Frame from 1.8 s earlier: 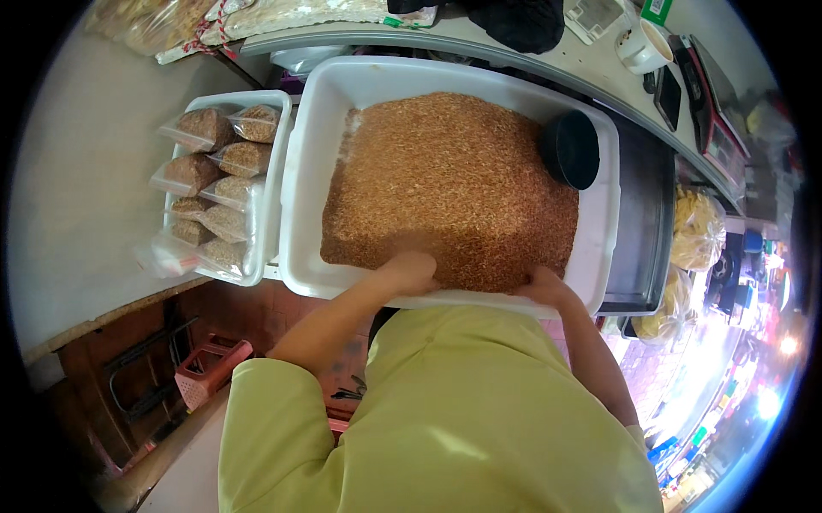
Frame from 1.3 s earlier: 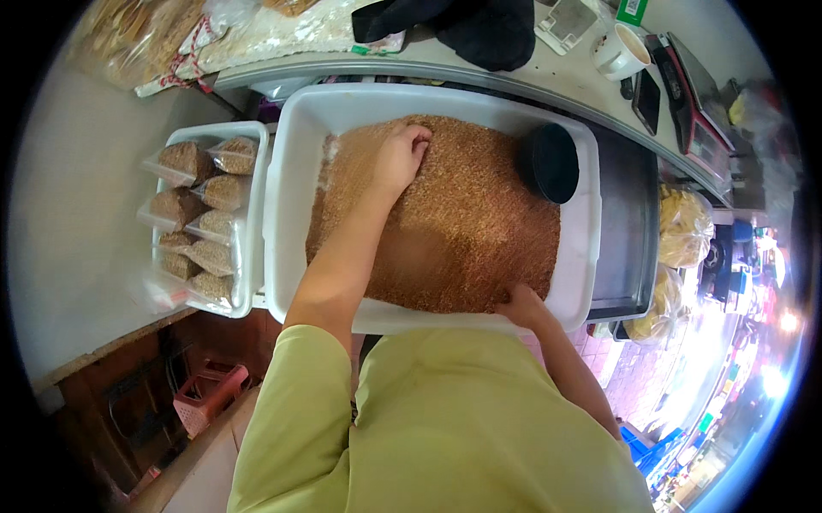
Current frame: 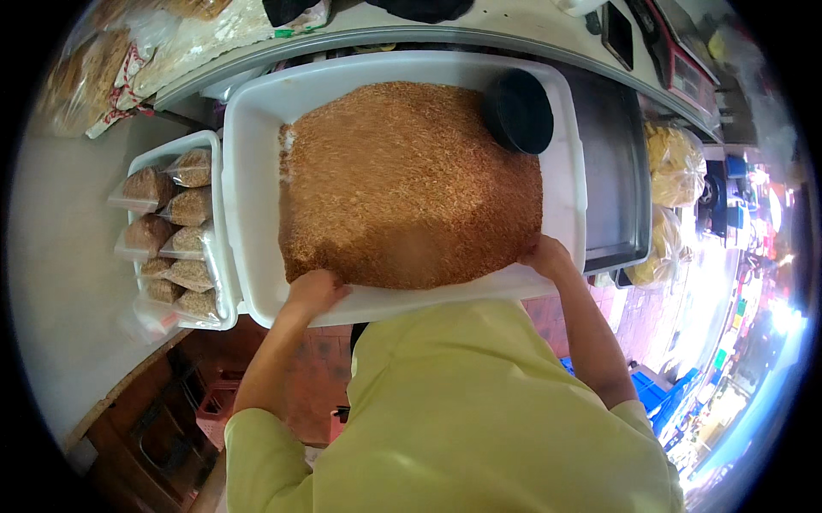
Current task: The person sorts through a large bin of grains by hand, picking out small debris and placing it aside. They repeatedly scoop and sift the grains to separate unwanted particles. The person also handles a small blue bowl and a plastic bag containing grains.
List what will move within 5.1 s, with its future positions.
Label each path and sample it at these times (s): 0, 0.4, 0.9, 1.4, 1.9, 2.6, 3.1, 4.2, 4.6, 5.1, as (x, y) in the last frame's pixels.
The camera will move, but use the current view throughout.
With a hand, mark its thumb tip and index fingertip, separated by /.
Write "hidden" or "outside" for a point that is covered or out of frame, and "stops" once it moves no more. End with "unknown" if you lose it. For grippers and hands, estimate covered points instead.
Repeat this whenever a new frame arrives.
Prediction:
left hand: (345, 288)/(332, 287) (406, 291)/(380, 289) (429, 283)/(405, 273) (432, 285)/(410, 277) (433, 284)/(411, 276) (434, 282)/(415, 274) (430, 284)/(408, 276) (377, 252)/(374, 247) (223, 195)/(230, 197) (212, 168)/(217, 165)
right hand: (516, 261)/(526, 244) (473, 277)/(492, 254) (474, 150)/(474, 151) (448, 132)/(442, 127) (447, 129)/(447, 128) (450, 123)/(448, 119) (464, 128)/(435, 120) (492, 190)/(478, 157) (389, 182)/(378, 177) (234, 189)/(231, 194)

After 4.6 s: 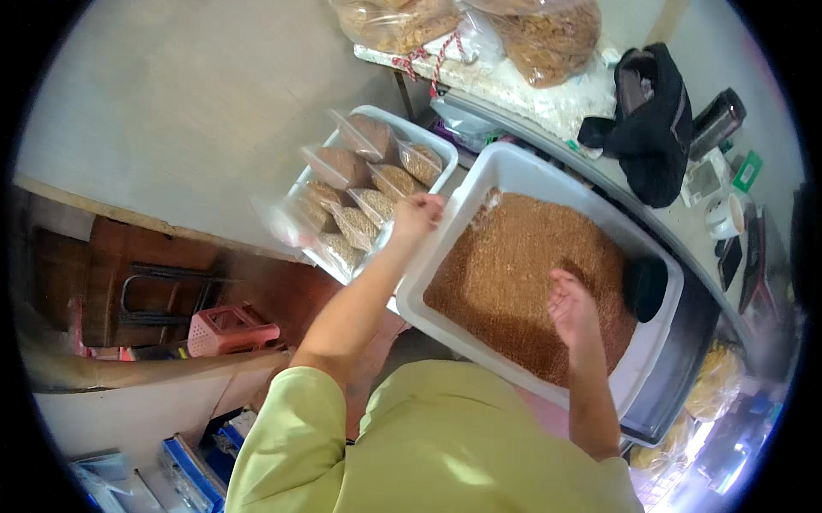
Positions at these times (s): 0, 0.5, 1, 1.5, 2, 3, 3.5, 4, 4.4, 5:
left hand: (440, 201)/(441, 206) (426, 171)/(429, 172) (432, 167)/(432, 170) (431, 171)/(432, 174) (430, 170)/(431, 176) (428, 180)/(427, 189) (420, 170)/(422, 175) (408, 150)/(409, 147) (406, 148)/(406, 146) (452, 185)/(458, 166)
right hand: (562, 284)/(555, 275) (469, 208)/(459, 209) (433, 170)/(439, 167) (438, 168)/(441, 170) (438, 166)/(440, 169) (453, 153)/(458, 155) (427, 151)/(429, 162) (419, 159)/(423, 155) (424, 160)/(428, 160) (327, 203)/(310, 181)

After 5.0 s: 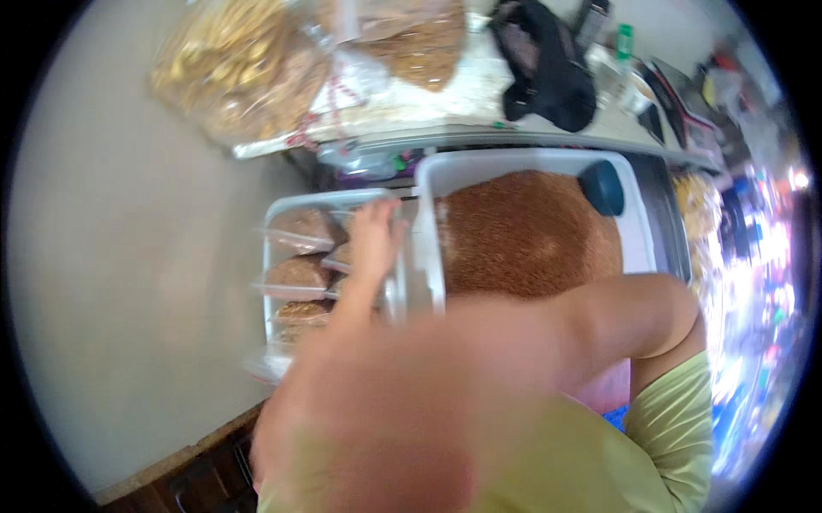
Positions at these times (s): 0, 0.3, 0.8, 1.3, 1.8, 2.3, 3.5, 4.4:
left hand: (420, 222)/(416, 201) (504, 319)/(499, 302) (481, 298)/(461, 288) (478, 297)/(455, 281) (470, 303)/(442, 279) (452, 309)/(428, 288) (549, 325)/(526, 321) (587, 281)/(579, 276)
right hand: (408, 341)/(381, 335) (627, 474)/(618, 483) unknown

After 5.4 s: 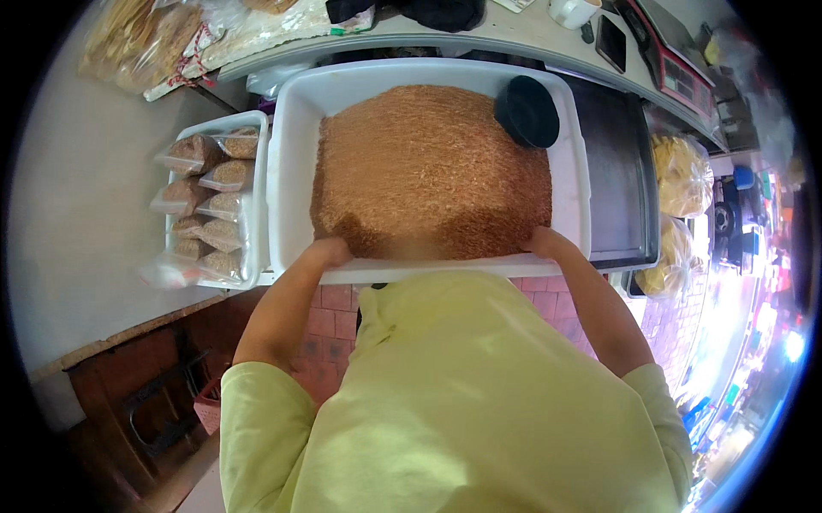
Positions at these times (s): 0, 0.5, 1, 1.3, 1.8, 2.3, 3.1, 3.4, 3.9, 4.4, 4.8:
left hand: (353, 259)/(344, 258) (395, 263)/(386, 264) (426, 262)/(411, 260) (438, 255)/(430, 247) (461, 223)/(460, 209) (432, 152)/(419, 157) (357, 262)/(344, 262) (372, 262)/(358, 262) (403, 216)/(393, 210) (322, 241)/(321, 241) (390, 227)/(381, 223)
right hand: (528, 249)/(533, 248) (499, 260)/(519, 252) (484, 259)/(498, 254) (479, 251)/(480, 237) (473, 213)/(470, 196) (487, 145)/(485, 135) (525, 249)/(534, 250) (519, 255)/(535, 253) (512, 237)/(513, 234) (542, 245)/(547, 246) (536, 239)/(542, 239)

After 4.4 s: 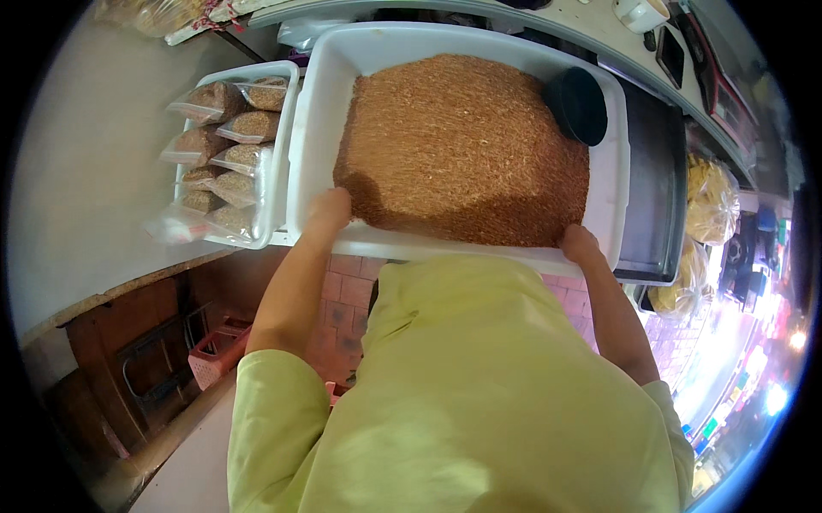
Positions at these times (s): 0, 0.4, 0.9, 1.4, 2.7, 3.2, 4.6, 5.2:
left hand: (340, 208)/(338, 206) (415, 201)/(406, 195) (417, 196)/(411, 194) (427, 184)/(435, 183) (495, 183)/(502, 183) (484, 182)/(491, 192) (383, 164)/(380, 160) (478, 201)/(484, 198)
right hand: (565, 241)/(569, 242) (561, 234)/(565, 235) (560, 230)/(562, 228) (487, 204)/(487, 194) (513, 186)/(508, 180) (540, 180)/(538, 175) (621, 320)/(619, 323) (575, 239)/(575, 229)

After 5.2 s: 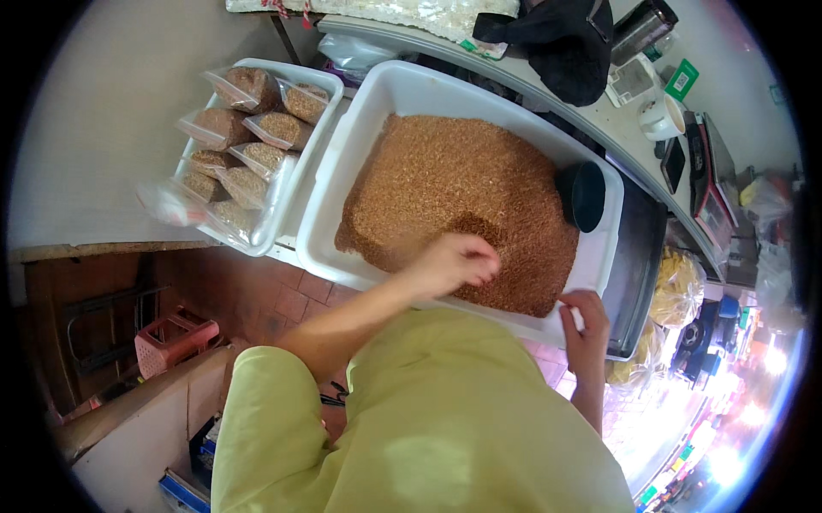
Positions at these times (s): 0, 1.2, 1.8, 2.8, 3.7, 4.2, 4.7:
left hand: (488, 266)/(493, 264) (471, 239)/(466, 231) (373, 224)/(365, 214) (427, 283)/(428, 275) (447, 289)/(448, 285) (483, 261)/(484, 258) (481, 263)/(484, 261)
right hand: (563, 314)/(565, 306) (594, 300)/(598, 296) (564, 398)/(567, 394) (525, 308)/(527, 308) (527, 301)/(529, 298) (508, 279)/(511, 267) (500, 284)/(502, 278)

